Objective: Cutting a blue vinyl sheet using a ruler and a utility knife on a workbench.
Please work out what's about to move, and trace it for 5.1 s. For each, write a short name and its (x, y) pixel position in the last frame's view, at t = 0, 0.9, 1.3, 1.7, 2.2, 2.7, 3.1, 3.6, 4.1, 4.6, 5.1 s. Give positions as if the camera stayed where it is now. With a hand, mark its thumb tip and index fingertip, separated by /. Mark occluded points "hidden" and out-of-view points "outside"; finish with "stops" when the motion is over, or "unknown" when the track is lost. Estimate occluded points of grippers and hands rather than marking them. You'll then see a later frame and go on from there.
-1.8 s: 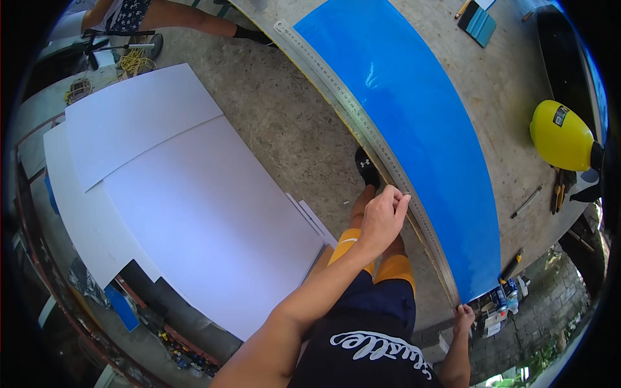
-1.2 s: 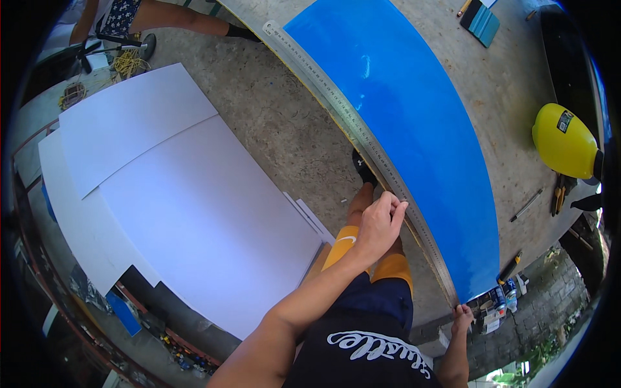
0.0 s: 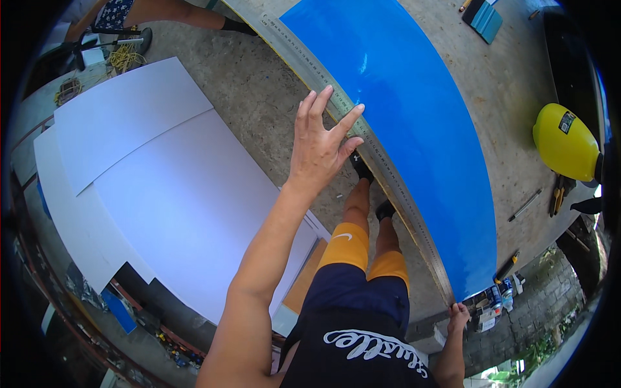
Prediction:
long steel ruler: (376, 153) (377, 153) (377, 153) (378, 151) (382, 152) (381, 154) (378, 145) (370, 130) (369, 139) stops
black and yellow utility knife: (506, 267) (506, 267) (506, 267) (506, 267) (506, 267) (507, 262) (521, 265) (378, 86) (327, 61) (326, 58) (322, 57)
left hand: (362, 138)/(362, 108) (364, 142)/(362, 111) (364, 141)/(362, 111) (356, 125)/(324, 77) (346, 100)/(310, 51) (342, 98)/(302, 50) (350, 98)/(307, 49) (357, 105)/(311, 51) (351, 101)/(314, 50) unknown
right hand: (454, 303)/(457, 302) (454, 305)/(457, 304) (455, 305)/(458, 303) (455, 303)/(458, 301) (475, 303)/(485, 301) (496, 267)/(507, 262) (509, 269)/(518, 269) (384, 118)/(393, 77) (347, 85)/(337, 46) (347, 81)/(337, 43) (345, 80)/(333, 41)

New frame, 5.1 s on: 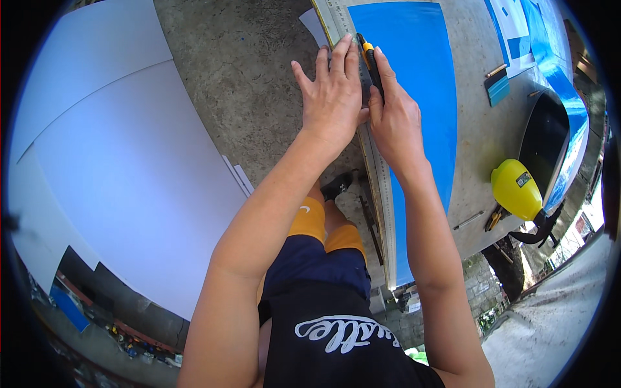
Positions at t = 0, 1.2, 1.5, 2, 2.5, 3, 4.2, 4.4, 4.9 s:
long steel ruler: (374, 147) (374, 136) (374, 133) (372, 131) (372, 137) (371, 143) (380, 190) (382, 200) (381, 197)
black and yellow utility knife: (372, 64) (389, 130) (388, 138) (387, 154) (386, 169) (382, 172) (387, 199) (385, 198) (387, 204)
left hand: (360, 103)/(351, 45) (361, 99)/(347, 39) (366, 104)/(350, 39) (362, 102)/(346, 36) (358, 102)/(341, 32) (356, 118)/(343, 64) (373, 170)/(367, 127) (378, 190)/(379, 157) (379, 200)/(377, 162)
right hand: (376, 90)/(382, 51) (391, 159)/(399, 120) (391, 170)/(401, 131) (391, 186)/(403, 148) (392, 201)/(402, 166) (390, 204)/(399, 173) (394, 231)/(401, 207) (392, 231)/(399, 207) (395, 237)/(400, 214)

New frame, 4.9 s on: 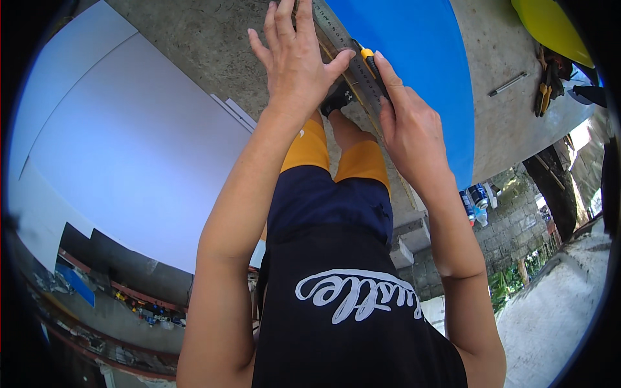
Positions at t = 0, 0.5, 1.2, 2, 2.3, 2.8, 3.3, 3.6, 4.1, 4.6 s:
long steel ruler: (342, 41) (354, 63) (366, 87) (357, 67) (357, 66) (359, 67) (361, 68) (365, 76) (368, 82) (381, 107)
black and yellow utility knife: (373, 67) (376, 74) (482, 91) (387, 81) (379, 79) (379, 76) (380, 80) (392, 101) (392, 99) (406, 131)
right hand: (389, 104)/(380, 57) (392, 110)/(384, 64) (472, 109)/(489, 84) (392, 116)/(392, 77) (390, 111)/(385, 71) (392, 106)/(384, 69) (393, 114)/(385, 72) (402, 132)/(396, 94) (392, 138)/(394, 95) (412, 159)/(410, 126)

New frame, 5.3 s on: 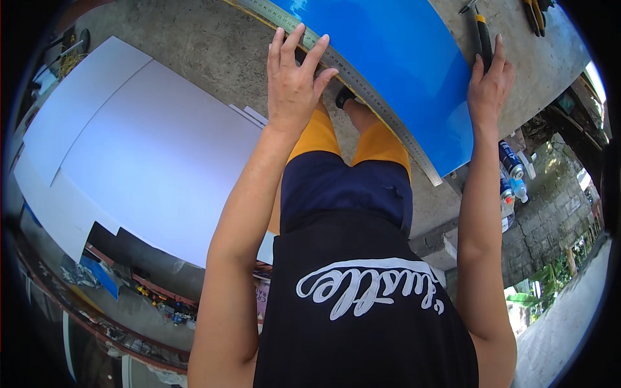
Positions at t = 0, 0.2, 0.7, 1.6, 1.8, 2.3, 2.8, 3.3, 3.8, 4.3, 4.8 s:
long steel ruler: (342, 66) (341, 66) (319, 44) (269, 20) (274, 23) (259, 16) outside outside outside outside outside
blue vinyl-covered panel: (393, 44) (393, 44) (393, 44) (393, 44) (393, 44) (393, 44) (393, 44) (393, 44) (393, 44) (393, 44) outside
left hand: (335, 69)/(330, 39) (338, 70)/(328, 40) (287, 52)/(271, 45) (231, 1)/outside (247, 10)/(253, 9) (248, 18)/(255, 17) outside (182, 8)/outside (130, 25)/(139, 15) unknown
right hand: (477, 56)/(496, 37) (472, 71)/(498, 56) (380, 119)/(388, 96) (396, 139)/(402, 123) (405, 146)/(411, 128) (388, 147)/(395, 127) (364, 123)/(367, 107) (253, 122)/(261, 117) (199, 83)/(207, 85) (158, 93)/(162, 97) (145, 73)/(150, 77)

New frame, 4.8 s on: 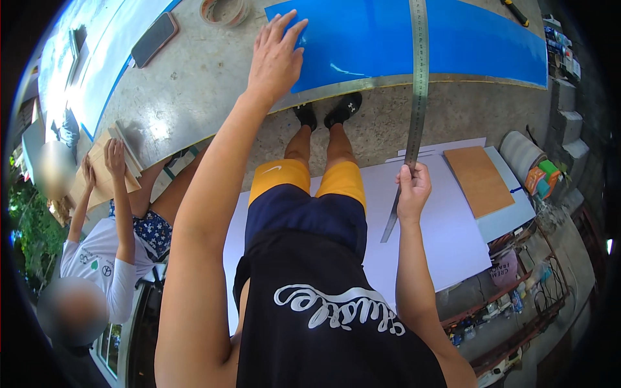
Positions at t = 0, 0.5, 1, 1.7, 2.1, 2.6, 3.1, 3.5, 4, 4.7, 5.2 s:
long steel ruler: (421, 73) (428, 87) (421, 89) (340, 73) (356, 81) (343, 76) (346, 69) (331, 66) (339, 69) (322, 63) (312, 67)
blue vinyl-covered panel: (403, 37) (393, 48) (390, 50) (401, 44) (391, 46) (386, 48) stops
left hand: (298, 45)/(306, 19) (264, 39)/(267, 12) (270, 20)/outside (319, 62)/(319, 29) (273, 21)/outside (316, 42)/(316, 13) (342, 64)/(338, 20) (316, 42)/(316, 13) (329, 47)/(328, 16) (310, 40)/(310, 18) (302, 58)/(298, 25)
right hand: (403, 166)/(404, 166) (407, 158)/(407, 158) (404, 159)/(403, 158) (356, 154)/(357, 155) (363, 153)/(362, 154) (357, 153)/(357, 155) (359, 153)/(359, 152) (349, 158)/(351, 157) (355, 157)/(356, 156) (345, 162)/(347, 161) (338, 163)/(340, 162)

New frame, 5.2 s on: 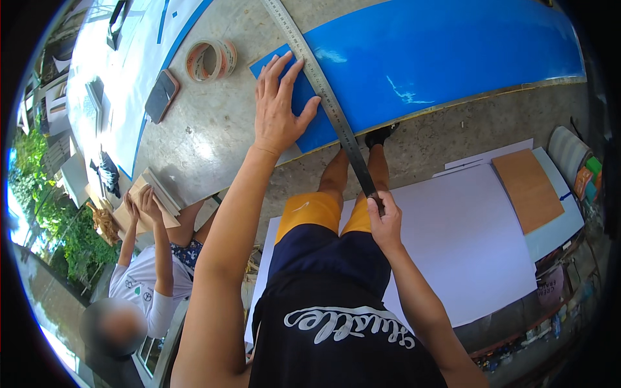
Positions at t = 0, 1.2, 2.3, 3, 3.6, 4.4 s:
long steel ruler: (328, 101) (336, 103) hidden (315, 97) (333, 101) (340, 113)
black and yellow utility knife: hidden hidden hidden hidden (385, 185) (375, 146)
left hand: (313, 95)/(298, 60) (325, 101)/(310, 58) unknown
right hand: (370, 200)/(373, 197) (371, 197)/(373, 194) (531, 15)/outside unknown

